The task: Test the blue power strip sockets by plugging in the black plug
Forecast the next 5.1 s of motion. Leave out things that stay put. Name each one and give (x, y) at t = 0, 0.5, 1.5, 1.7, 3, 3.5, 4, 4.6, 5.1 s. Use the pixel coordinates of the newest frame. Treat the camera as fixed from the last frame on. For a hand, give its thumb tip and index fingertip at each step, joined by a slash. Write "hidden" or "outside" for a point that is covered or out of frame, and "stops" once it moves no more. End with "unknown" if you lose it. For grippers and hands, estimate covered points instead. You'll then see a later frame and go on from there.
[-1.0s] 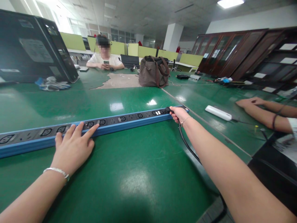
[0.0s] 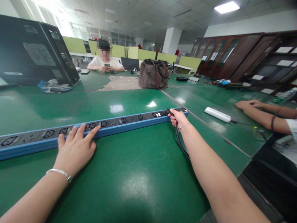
black plug with cable: (168, 111) (169, 112) (154, 111) (150, 113) (148, 115) (148, 115) (149, 115) (150, 115) (153, 108)
right hand: (171, 109)/(169, 115) (171, 109)/(171, 114) (158, 109)/(156, 114) (155, 111)/(152, 116) (150, 113)/(150, 119) (150, 113)/(150, 122) (151, 113)/(149, 123) (156, 120)/(150, 115) (153, 123)/(149, 115)

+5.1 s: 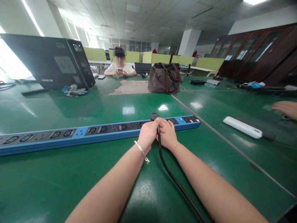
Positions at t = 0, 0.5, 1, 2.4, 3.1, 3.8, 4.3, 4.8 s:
black plug with cable: (154, 116) (102, 115) hidden (113, 127) (114, 127) (114, 127) (114, 127) (103, 110)
left hand: (160, 118)/(163, 128) (100, 115)/(101, 122) unknown

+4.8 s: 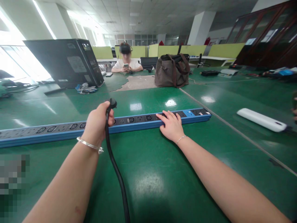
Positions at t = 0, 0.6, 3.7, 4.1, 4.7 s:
black plug with cable: (112, 103) (88, 120) hidden (83, 117) (51, 126)
left hand: (110, 105)/(111, 113) (86, 117)/(84, 125) unknown

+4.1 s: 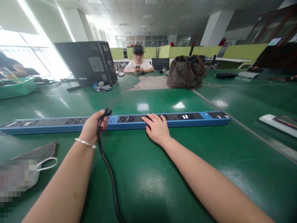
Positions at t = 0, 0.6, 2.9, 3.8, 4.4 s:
black plug with cable: (108, 112) (79, 118) (86, 119) (86, 119) (75, 109)
left hand: (99, 108)/(99, 115) (76, 115)/(73, 125) (84, 116)/(80, 125) (83, 118)/(82, 126) (72, 110)/(74, 114)

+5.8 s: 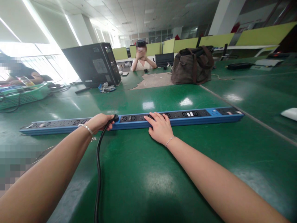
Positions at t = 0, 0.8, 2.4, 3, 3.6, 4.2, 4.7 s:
black plug with cable: (115, 118) (115, 119) (115, 119) (114, 117) (139, 114) (141, 114) (138, 115)
left hand: (116, 117)/(114, 121) (114, 118)/(114, 124) (110, 132)/(110, 121) stops
right hand: (151, 127)/(145, 118) (151, 127)/(145, 118) (110, 120)/(105, 125) (109, 119)/(105, 126) (140, 114)/(136, 119) (142, 114)/(138, 118) (133, 118)/(130, 123)

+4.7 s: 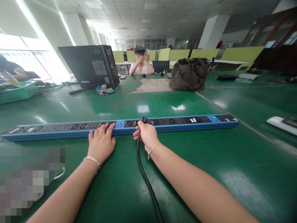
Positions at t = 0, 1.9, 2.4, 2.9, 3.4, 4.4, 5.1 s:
left hand: (113, 136)/(113, 124) (114, 136)/(112, 124) (114, 136)/(113, 124) (115, 136)/(113, 124) (127, 137)/(128, 123) (135, 134)/(137, 122) (135, 134)/(138, 123)
right hand: (139, 123)/(136, 128) (151, 118)/(148, 122) unknown

